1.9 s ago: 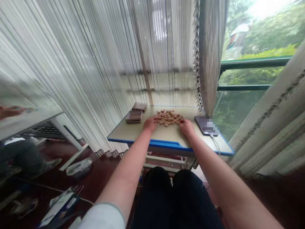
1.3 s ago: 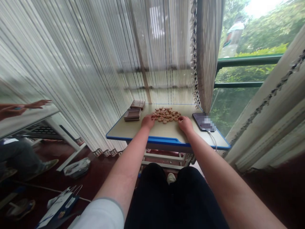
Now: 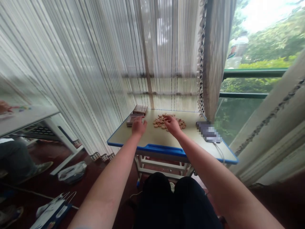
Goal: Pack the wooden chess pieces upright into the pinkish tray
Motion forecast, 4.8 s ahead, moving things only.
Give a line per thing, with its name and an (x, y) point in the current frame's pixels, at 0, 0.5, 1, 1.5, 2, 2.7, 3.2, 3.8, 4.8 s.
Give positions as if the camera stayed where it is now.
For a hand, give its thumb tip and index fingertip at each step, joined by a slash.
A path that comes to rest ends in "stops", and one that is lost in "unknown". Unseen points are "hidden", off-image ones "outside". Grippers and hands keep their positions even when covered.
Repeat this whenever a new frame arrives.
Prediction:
pinkish square tray: (134, 119) (136, 120) (137, 118) (147, 121) (166, 139) stops
left hand: (145, 121)/(145, 118) (130, 121)/(127, 118) (130, 121)/(129, 118) (140, 125)/(141, 123) (154, 133)/(151, 131) (162, 117)/(161, 116) (163, 121)/(162, 120) (160, 119)/(159, 120) (156, 120)/(156, 120)
right hand: (166, 122)/(164, 118) (142, 121)/(143, 117) (142, 120)/(144, 119) (154, 126)/(154, 122) (178, 142)/(177, 134) (175, 120)/(173, 118) (171, 124)/(171, 124) (172, 122)/(171, 123) (171, 128)/(172, 129)

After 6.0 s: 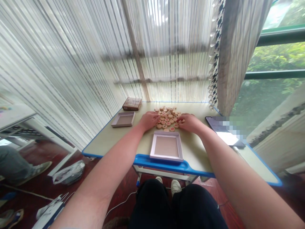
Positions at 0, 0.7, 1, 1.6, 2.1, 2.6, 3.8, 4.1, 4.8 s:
right hand: (179, 125)/(177, 122) (178, 121)/(174, 120) (175, 123)/(174, 123) (173, 118)/(171, 114) (170, 123)/(170, 121) (173, 120)/(173, 118) (179, 118)/(179, 119) (176, 123)/(177, 124) (174, 126)/(174, 126)

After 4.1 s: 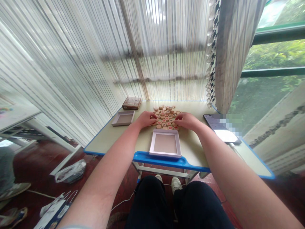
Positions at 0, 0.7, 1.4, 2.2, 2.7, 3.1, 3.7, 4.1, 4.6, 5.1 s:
left hand: (157, 120)/(157, 119) (154, 118)/(158, 118) (148, 117)/(150, 116) (152, 121)/(152, 120) (152, 121)/(153, 119) (152, 119)/(153, 117) (152, 116)/(154, 117) (152, 116)/(154, 118) (153, 114)/(154, 114) (164, 116)/(165, 114)
right hand: (174, 121)/(175, 122) (173, 124)/(173, 123) (177, 118)/(174, 117) (171, 124)/(171, 123) (171, 119)/(174, 124) (178, 113)/(179, 116) (185, 116)/(184, 115) (181, 120)/(182, 119) (183, 118)/(182, 118) (180, 114)/(179, 112)

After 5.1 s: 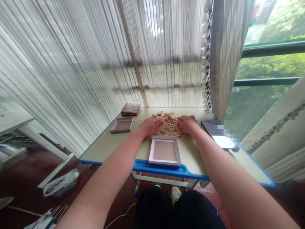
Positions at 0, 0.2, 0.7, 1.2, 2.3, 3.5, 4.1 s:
left hand: (163, 123)/(163, 120) (162, 123)/(160, 125) (163, 123)/(164, 125) (162, 124)/(162, 123) (152, 125)/(153, 124) (145, 129)/(145, 127) (141, 123)/(141, 122)
right hand: (179, 121)/(177, 118) (179, 121)/(178, 120) (183, 120)/(182, 118) (186, 124)/(185, 121) (186, 119)/(187, 118) (157, 133)/(154, 136) (159, 134)/(159, 137)

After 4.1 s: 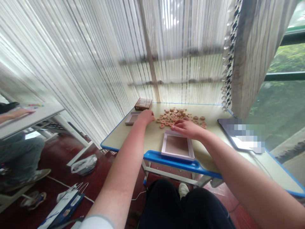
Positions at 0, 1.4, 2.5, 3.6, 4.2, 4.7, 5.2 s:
round wooden chess piece with red character: hidden hidden hidden hidden hidden (177, 118) (172, 133)
left hand: (154, 117)/(153, 117) (164, 119)/(167, 118) (173, 125)/(173, 123) (173, 121)/(170, 116) (173, 117)/(170, 117) (176, 117)/(174, 119) (168, 124)/(168, 125)
right hand: (172, 128)/(172, 132) (179, 121)/(176, 122) (181, 129)/(179, 131) (180, 119)/(179, 118) (179, 120)/(178, 118) (177, 120)/(174, 117) (173, 138)/(171, 137)

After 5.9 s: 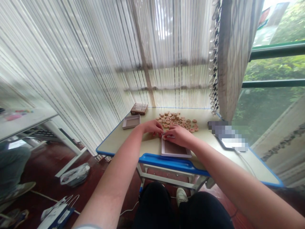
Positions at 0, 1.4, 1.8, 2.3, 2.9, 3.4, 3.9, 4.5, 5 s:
left hand: (165, 134)/(164, 134) (161, 123)/(163, 123) (157, 122)/(161, 121) (154, 121)/(158, 120) (156, 122)/(160, 123) stops
right hand: (166, 138)/(164, 137) (183, 120)/(181, 116) (189, 121)/(186, 118) (188, 123)/(183, 119) (181, 129)/(179, 131) (178, 128)/(177, 127) (178, 127)/(180, 129) (180, 130)/(178, 129) (180, 130)/(178, 128)

